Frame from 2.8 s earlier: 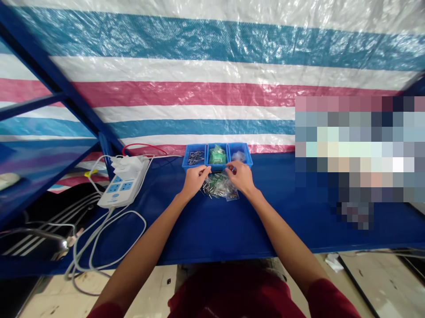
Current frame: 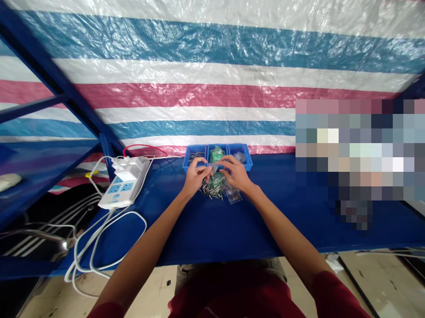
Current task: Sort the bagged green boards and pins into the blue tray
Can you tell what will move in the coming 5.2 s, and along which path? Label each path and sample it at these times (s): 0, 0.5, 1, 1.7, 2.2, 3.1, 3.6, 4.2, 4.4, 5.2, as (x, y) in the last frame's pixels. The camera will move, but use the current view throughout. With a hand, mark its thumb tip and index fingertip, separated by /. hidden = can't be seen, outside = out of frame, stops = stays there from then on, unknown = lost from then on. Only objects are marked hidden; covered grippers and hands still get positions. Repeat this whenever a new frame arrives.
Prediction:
bagged green circuit board: hidden hidden hidden hidden hidden hidden (218, 178) (216, 170) stops
left hand: (213, 168)/(207, 164) (214, 169)/(213, 171) (212, 166)/(213, 166) (216, 170)/(213, 176) (215, 169)/(212, 174) (211, 166)/(211, 170) (217, 177)/(214, 179) (219, 175)/(215, 168) (216, 170)/(210, 162) (215, 168)/(213, 168)
right hand: (222, 169)/(215, 165) (223, 172)/(217, 167) (219, 170)/(218, 173) (221, 172)/(215, 166) (222, 170)/(216, 168) (231, 166)/(228, 166) (223, 176)/(223, 177) (219, 170)/(223, 175) (224, 166)/(220, 162) (220, 170)/(219, 164)

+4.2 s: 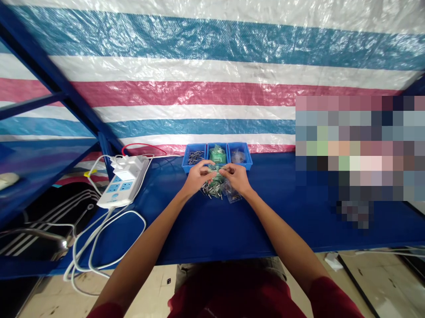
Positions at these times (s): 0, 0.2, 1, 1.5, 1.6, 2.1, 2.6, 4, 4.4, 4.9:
left hand: (219, 174)/(214, 166) (216, 169)/(210, 160) (215, 167)/(213, 167) (215, 170)/(212, 164) (213, 166)/(213, 166) (215, 169)/(211, 159) (218, 170)/(215, 168) (213, 168)/(215, 166) (218, 173)/(216, 173) (211, 163)/(214, 165)
right hand: (218, 169)/(223, 174) (223, 165)/(220, 161) (220, 169)/(219, 163) (224, 172)/(215, 168) (221, 170)/(219, 173) (226, 166)/(221, 160) (224, 167)/(220, 168) (223, 167)/(219, 165) (221, 168)/(220, 170) (220, 171)/(220, 170)

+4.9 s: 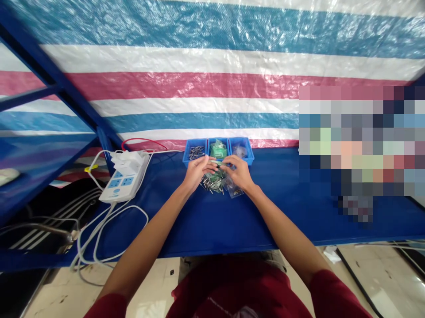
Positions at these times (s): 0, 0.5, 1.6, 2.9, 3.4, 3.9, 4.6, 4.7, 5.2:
bagged green circuit board: (218, 164) (217, 148) stops
bagged green circuit board: hidden hidden (220, 173) (220, 160) (219, 163) stops
left hand: (211, 158)/(215, 161) (215, 145)/(211, 143) (216, 176)/(220, 175) (216, 158)/(219, 158) (216, 161)/(216, 158) (216, 162)/(213, 155) (214, 160)/(215, 162) (213, 159)/(213, 165) (215, 160)/(216, 163)
right hand: (221, 166)/(221, 165) (235, 153)/(232, 154) (225, 168)/(223, 167) (226, 162)/(220, 157) (223, 163)/(225, 155) (225, 163)/(222, 158) (223, 164)/(221, 165) stops

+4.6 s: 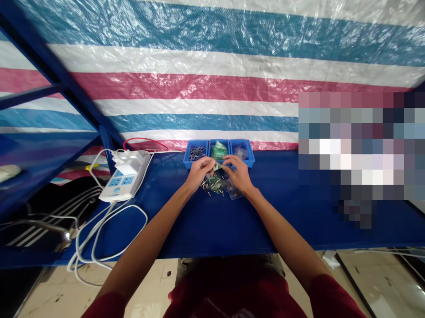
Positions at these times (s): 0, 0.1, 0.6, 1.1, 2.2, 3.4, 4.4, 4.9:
bagged green circuit board: (218, 165) (217, 164) (217, 163) (218, 165) (221, 159) (219, 151) stops
small clear plastic bag: hidden hidden hidden hidden hidden (227, 173) (219, 167) (220, 168)
left hand: (215, 161)/(215, 163) (214, 161)/(214, 167) (216, 162)/(217, 164) (216, 162)/(219, 162) (220, 157)/(219, 155) (212, 164)/(214, 164) (218, 167)/(217, 166) (218, 167)/(216, 169)
right hand: (223, 166)/(222, 167) (223, 165)/(224, 167) (223, 165)/(222, 165) (224, 167)/(220, 163) (231, 158)/(230, 161) (229, 168)/(230, 169) (221, 167)/(220, 169) (223, 165)/(221, 169)

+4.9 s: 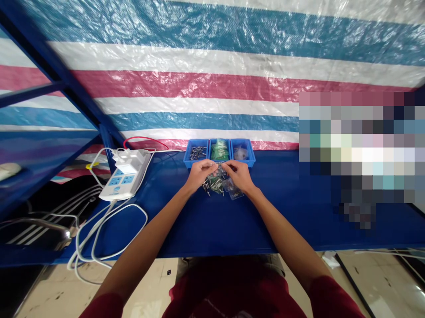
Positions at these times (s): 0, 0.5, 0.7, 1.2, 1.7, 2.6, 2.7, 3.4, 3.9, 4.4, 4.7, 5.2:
small clear plastic bag: (220, 168) (221, 166) (220, 163) (241, 150) (241, 154) stops
small clear plastic bag: hidden hidden hidden (234, 179) (237, 178) (221, 167) (221, 166) stops
left hand: (219, 166)/(216, 168) (219, 165)/(217, 167) (218, 165)/(214, 159) (209, 158)/(209, 165) (216, 168)/(216, 172) (221, 170)/(219, 170) (220, 170)/(219, 171) (214, 163)/(214, 163) (217, 165)/(215, 161) (218, 166)/(213, 163) (220, 168)/(215, 168) (217, 164)/(216, 168)
right hand: (223, 164)/(221, 169) (224, 164)/(224, 168) (225, 166)/(220, 159) (242, 149)/(234, 154) (235, 180)/(243, 176) (223, 164)/(226, 169) (223, 165)/(226, 169) (222, 167)/(222, 169) (222, 169)/(218, 167) (222, 168)/(220, 167) (223, 166)/(224, 163) (222, 165)/(223, 168)

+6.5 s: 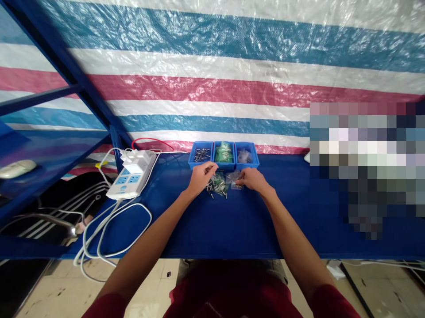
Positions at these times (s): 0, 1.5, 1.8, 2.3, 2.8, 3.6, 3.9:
small clear plastic bag: (236, 184) (230, 171) (225, 171) (222, 168) (245, 155) stops
right hand: (236, 182)/(241, 181) (233, 164)/(234, 168) (229, 166)/(229, 169) (226, 170)/(224, 170) (232, 168)/(228, 167) (228, 170)/(226, 164) (227, 167)/(227, 171)

